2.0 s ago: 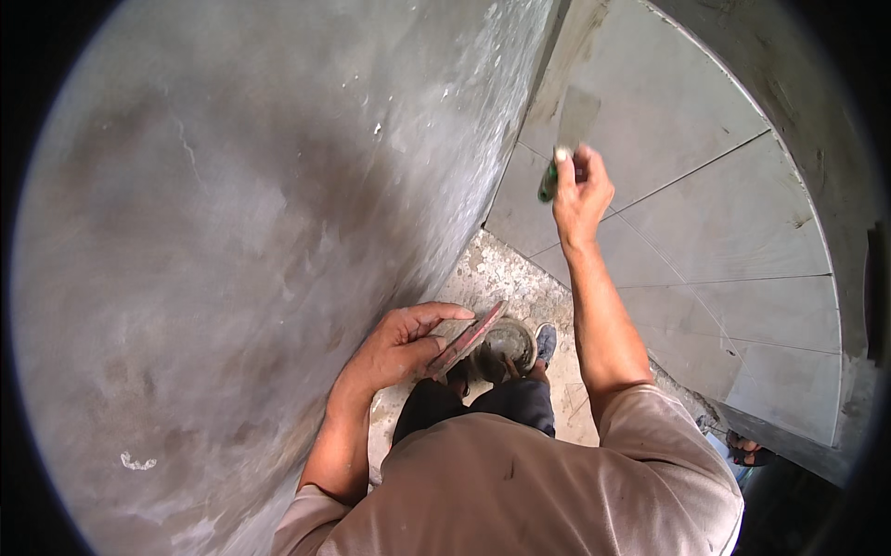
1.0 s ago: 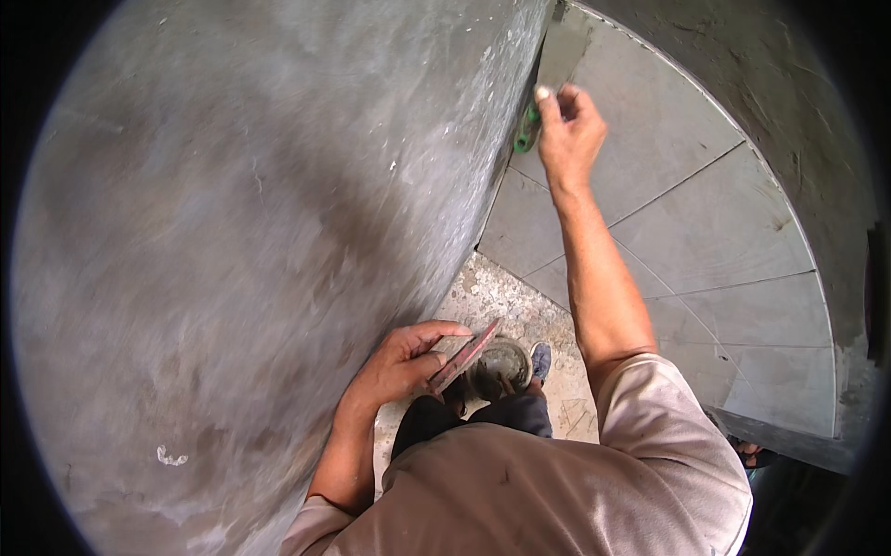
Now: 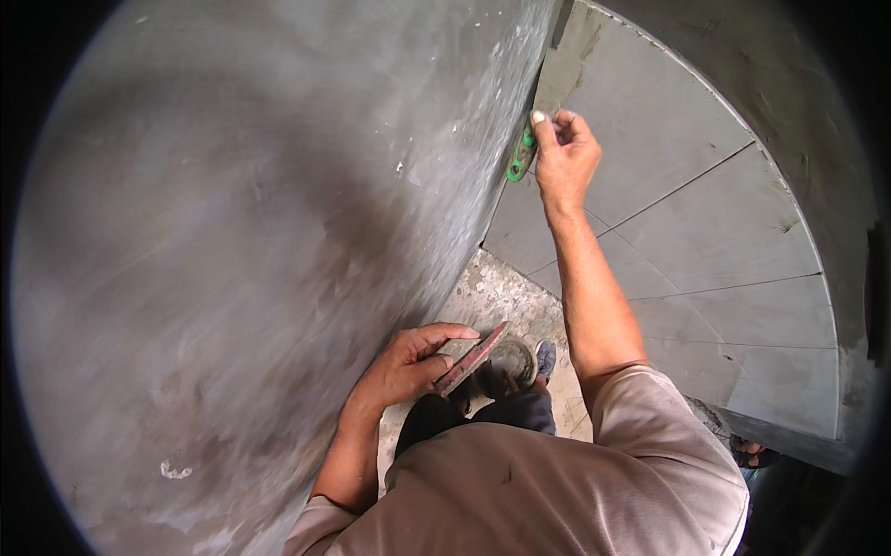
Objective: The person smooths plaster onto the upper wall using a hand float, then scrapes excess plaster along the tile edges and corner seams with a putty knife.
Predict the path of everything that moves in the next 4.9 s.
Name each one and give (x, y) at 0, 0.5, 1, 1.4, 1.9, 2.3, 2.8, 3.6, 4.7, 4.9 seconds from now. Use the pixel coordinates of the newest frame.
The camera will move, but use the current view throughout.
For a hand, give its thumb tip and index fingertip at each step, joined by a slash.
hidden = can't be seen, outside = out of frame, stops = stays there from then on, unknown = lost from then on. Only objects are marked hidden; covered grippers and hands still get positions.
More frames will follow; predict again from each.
green-handled putty knife: (543, 111) (515, 213) (537, 210) (602, 234) (642, 230) (581, 153) (561, 115) (575, 78) outside (697, 149)
pink-edged hand float: (469, 359) (470, 359) (469, 354) (492, 300) (465, 379) (448, 432) (450, 447) (453, 445) (455, 440) (448, 427)
left hand: (443, 368)/(474, 335) (442, 373)/(476, 340) (447, 358)/(474, 326) (468, 329)/(485, 283) (415, 413)/(421, 322) (403, 469)/(416, 396) (411, 465)/(434, 396) (402, 459)/(438, 400) (402, 455)/(440, 399) (410, 455)/(425, 389)
right hand: (538, 116)/(545, 120) (514, 213)/(522, 217) (535, 208)/(545, 216) (608, 233)/(603, 208) (642, 252)/(638, 227) (589, 160)/(590, 147) (577, 118)/(570, 111) (593, 72)/(589, 59) unknown

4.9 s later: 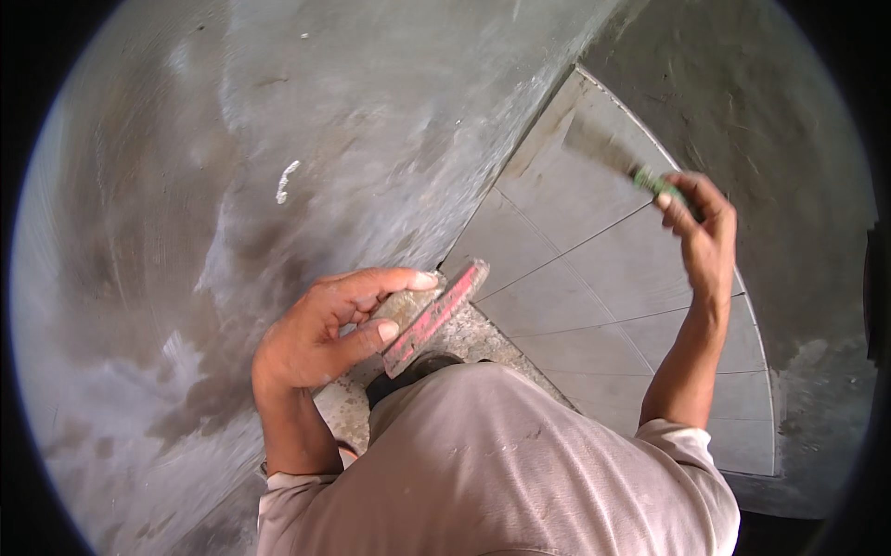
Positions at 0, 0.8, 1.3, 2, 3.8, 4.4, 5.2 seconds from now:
green-handled putty knife: (636, 172) (605, 277) (614, 186) (585, 141) (609, 90) (639, 114) (623, 86)
pink-edged hand float: (433, 317) (497, 263) (420, 283) (442, 299) (450, 311) stops
left hand: (395, 338)/(421, 284) (461, 287)/(483, 229) (381, 305)/(391, 234) (397, 313)/(426, 269) (406, 330)/(435, 281) stops
right hand: (661, 196)/(664, 184) (636, 294)/(638, 275) (625, 210)/(633, 203) (596, 157)/(604, 153) (623, 90)/(627, 78) (657, 135)/(656, 121) (653, 105)/(643, 93)

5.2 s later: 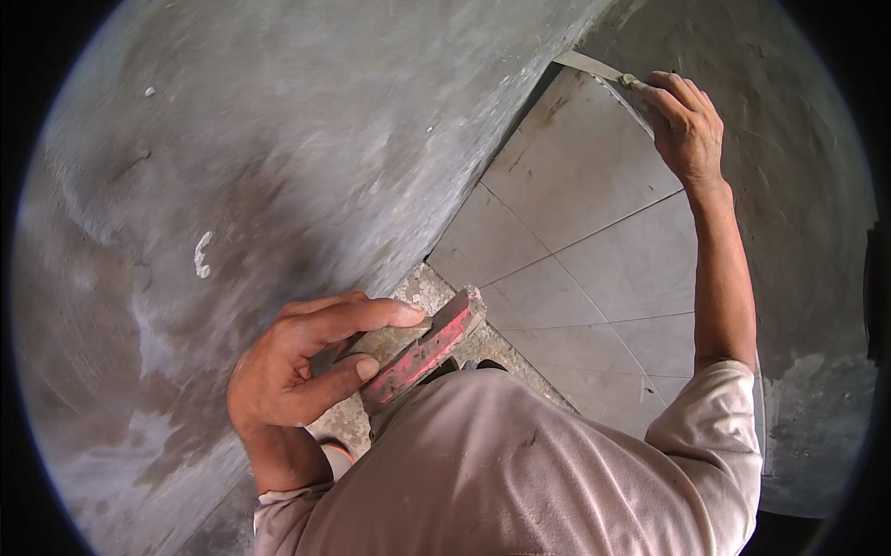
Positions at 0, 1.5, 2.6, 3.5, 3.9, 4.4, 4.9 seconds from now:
green-handled putty knife: (620, 78) (634, 76) (649, 84) (663, 93) (684, 112) (665, 96) (704, 148)
pink-edged hand float: (422, 352) (417, 353) (408, 352) (408, 349) (407, 348) (408, 346) (396, 344)
left hand: (375, 377)/(405, 310) (374, 384)/(400, 321) (370, 368)/(393, 306) (369, 371)/(387, 312) (366, 373)/(387, 312) (369, 369)/(389, 308) (359, 368)/(377, 306)
right hand: (652, 101)/(642, 87) (667, 94)/(657, 75) (684, 108)/(670, 91) (698, 111)/(687, 94) (718, 135)/(706, 115) (701, 118)/(689, 103) (732, 168)/(726, 156)

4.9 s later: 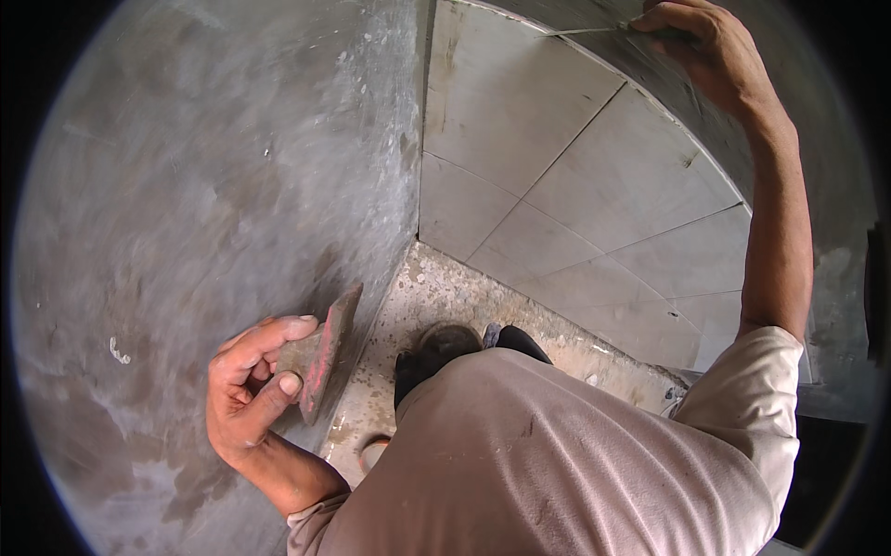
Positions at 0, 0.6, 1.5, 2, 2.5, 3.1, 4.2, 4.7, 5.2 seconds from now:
green-handled putty knife: (620, 28) (691, 87) (750, 163) (775, 211) (785, 256) (682, 285) (697, 226) (564, 165) (575, 141)
pink-edged hand float: (326, 354) (316, 349) (297, 337) (286, 338) (404, 293) (521, 207) (455, 238) (444, 249) (388, 268)
left hand: (296, 386)/(300, 324) (288, 378)/(285, 316) (274, 377)/(268, 312) (266, 378)/(257, 309) (380, 320)/(385, 252) (506, 239)/(512, 200) (431, 265)/(447, 232) (417, 276)/(428, 240) (364, 300)/(361, 272)
right hand: (666, 40)/(650, 28) (723, 108)/(718, 92) (771, 188)/(772, 174) (790, 234)/(793, 221) (790, 285)/(797, 260) (666, 300)/(679, 287) (684, 233)/(688, 225) (567, 181)/(568, 164) (577, 155)/(569, 137)

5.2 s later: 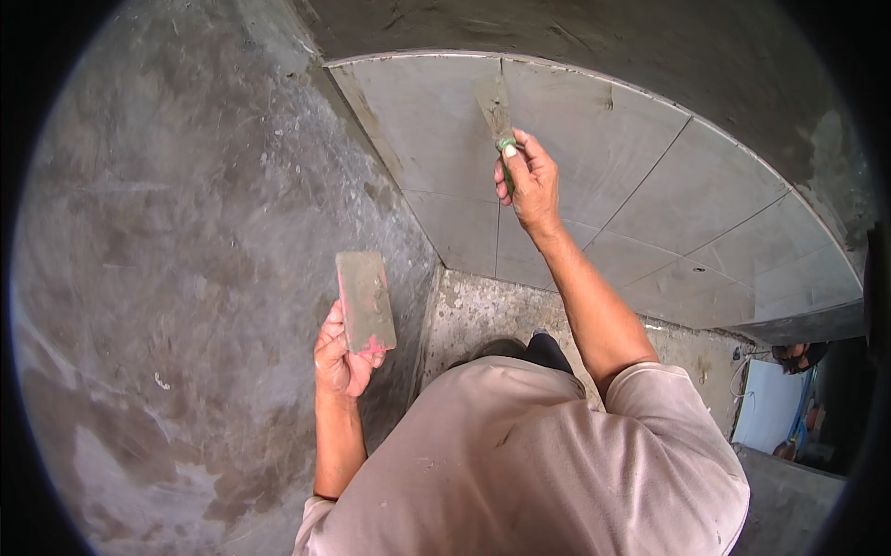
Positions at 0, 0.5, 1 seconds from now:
green-handled putty knife: (503, 135) (503, 129) (610, 231)
left hand: (350, 332)/(344, 311) (353, 329)/(352, 306) (361, 327)/(369, 290)
right hand: (507, 147)/(498, 133) (510, 138)/(496, 129) (601, 239)/(611, 222)

